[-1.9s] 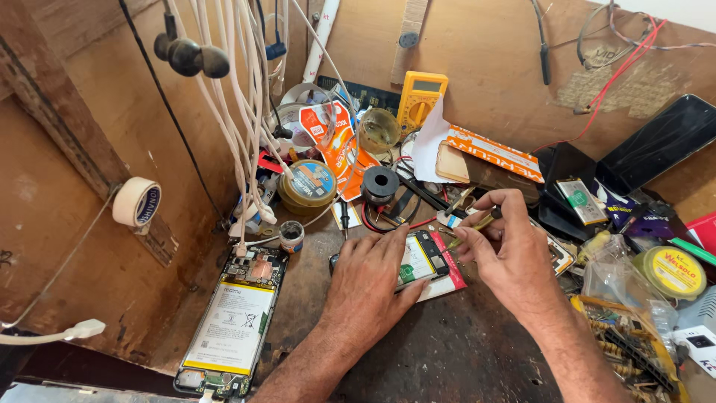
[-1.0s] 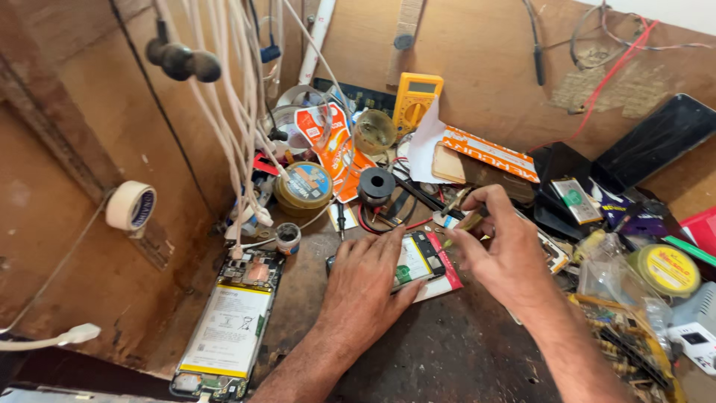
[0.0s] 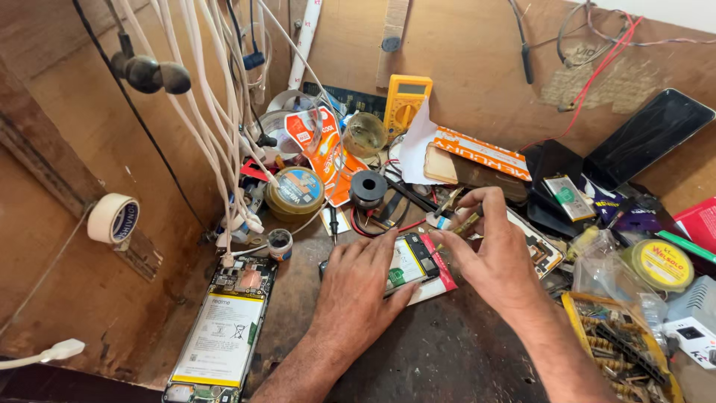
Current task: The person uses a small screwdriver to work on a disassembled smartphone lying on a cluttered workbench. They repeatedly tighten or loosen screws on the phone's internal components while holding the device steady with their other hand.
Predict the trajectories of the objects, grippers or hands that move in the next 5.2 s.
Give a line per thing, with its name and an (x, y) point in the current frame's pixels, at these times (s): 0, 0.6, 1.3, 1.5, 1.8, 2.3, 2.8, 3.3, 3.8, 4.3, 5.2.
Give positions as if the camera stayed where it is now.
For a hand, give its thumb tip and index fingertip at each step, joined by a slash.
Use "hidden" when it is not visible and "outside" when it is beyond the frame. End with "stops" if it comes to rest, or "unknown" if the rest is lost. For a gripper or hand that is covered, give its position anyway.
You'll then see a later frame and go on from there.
small brass screwdriver with black cap: (464, 225) (464, 226) (464, 226) (462, 224) (464, 224) (460, 225) (503, 227) (482, 263) (473, 264) (480, 258) (434, 237)
right hand: (439, 231)/(466, 203) (441, 231)/(469, 210) (443, 232)/(467, 213) (444, 234)/(459, 209) (446, 231)/(472, 212) (437, 231)/(467, 209) (482, 224)/(516, 194) (467, 274)/(475, 267) (465, 271)/(476, 260) (469, 262)/(484, 256) (426, 242)/(438, 238)

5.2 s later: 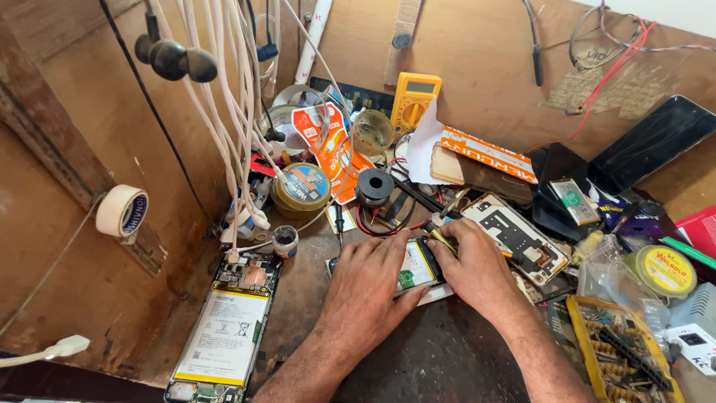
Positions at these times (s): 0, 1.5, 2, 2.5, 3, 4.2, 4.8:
small brass screwdriver with black cap: (441, 238) (461, 232) (457, 232) (483, 218) (474, 226) (464, 223) (455, 219)
right hand: (433, 243)/(444, 239) (446, 233)/(456, 232) (435, 230)/(452, 233) (469, 218)/(477, 208) (468, 226)/(494, 198) (455, 222)/(478, 201) (445, 223)/(452, 201)

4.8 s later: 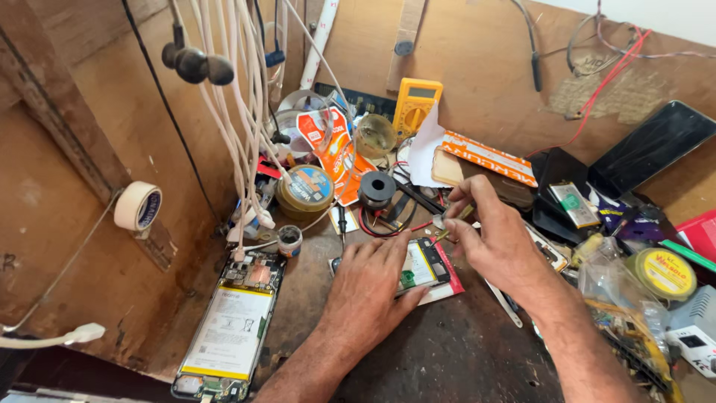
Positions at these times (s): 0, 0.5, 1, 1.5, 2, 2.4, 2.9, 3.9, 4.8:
small brass screwdriver with black cap: (456, 221) (457, 218) (453, 218) (457, 217) (460, 215) (463, 217) (463, 219) (491, 259) (480, 240)
right hand: (447, 224)/(454, 203) (438, 217)/(458, 197) (439, 222)/(460, 202) (435, 220)/(464, 201) (443, 221)/(462, 205) (444, 219)/(472, 203) (441, 218)/(470, 203) (475, 268)/(481, 261) (469, 244)/(480, 237)

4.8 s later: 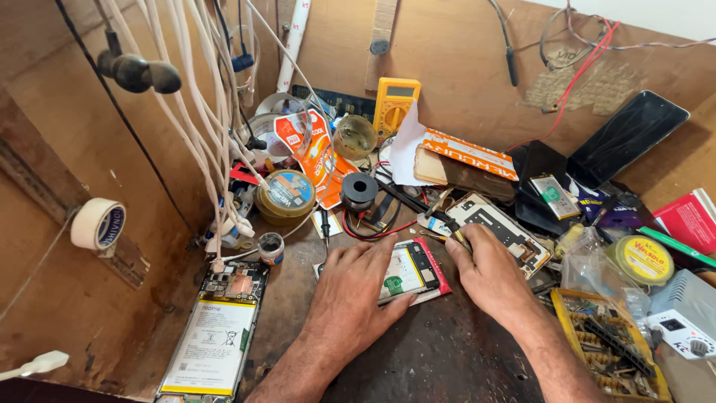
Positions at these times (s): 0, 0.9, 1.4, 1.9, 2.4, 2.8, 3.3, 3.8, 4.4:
small brass screwdriver with black cap: (461, 237) (419, 229) (418, 231) (424, 228) (424, 228) (435, 206) (449, 217) (442, 222) (440, 224)
right hand: (450, 242)/(461, 234) (410, 238)/(415, 233) (408, 241)/(410, 238) (409, 236)/(412, 239) (407, 233)/(417, 237) (431, 215)/(441, 207) (444, 217)/(462, 189) (437, 222)/(454, 194) (435, 222)/(453, 196)

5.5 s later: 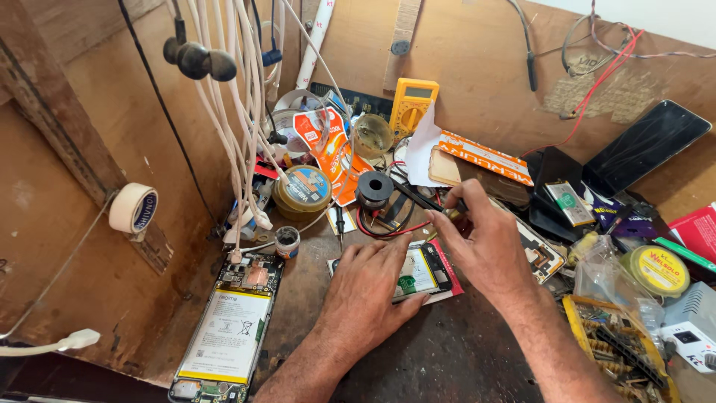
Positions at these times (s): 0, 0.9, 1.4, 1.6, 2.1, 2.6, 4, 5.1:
small brass screwdriver with black cap: (452, 215) (447, 210) (447, 210) (450, 211) (448, 212) (449, 213) (482, 250) (492, 252)
right hand: (435, 216)/(456, 207) (432, 214)/(451, 192) (427, 221)/(444, 194) (432, 215)/(457, 196) (427, 221)/(444, 195) (432, 221)/(448, 203) (466, 260)/(475, 254) (477, 261)/(481, 255)

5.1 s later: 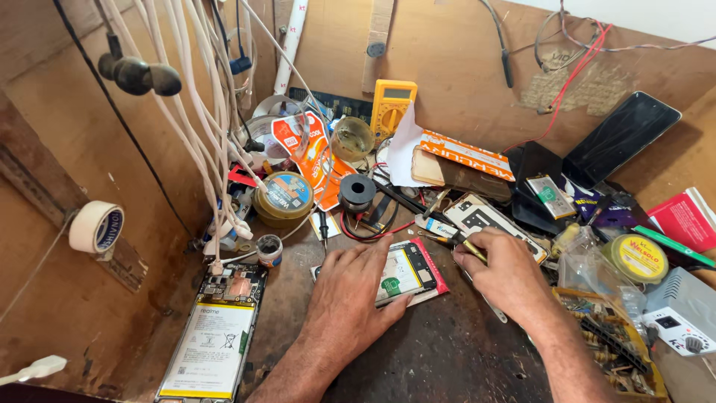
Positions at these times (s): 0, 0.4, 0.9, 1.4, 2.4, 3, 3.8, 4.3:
small brass screwdriver with black cap: (472, 249) (460, 252) (455, 245) (435, 230) (429, 230) (434, 231) (438, 244) (439, 243)
right hand: (458, 259)/(462, 252) (441, 263)/(453, 257) (444, 253)/(456, 249) (419, 234)/(425, 244) (413, 234)/(414, 242) (417, 234)/(420, 249) (420, 251)/(426, 262) (421, 251)/(429, 264)

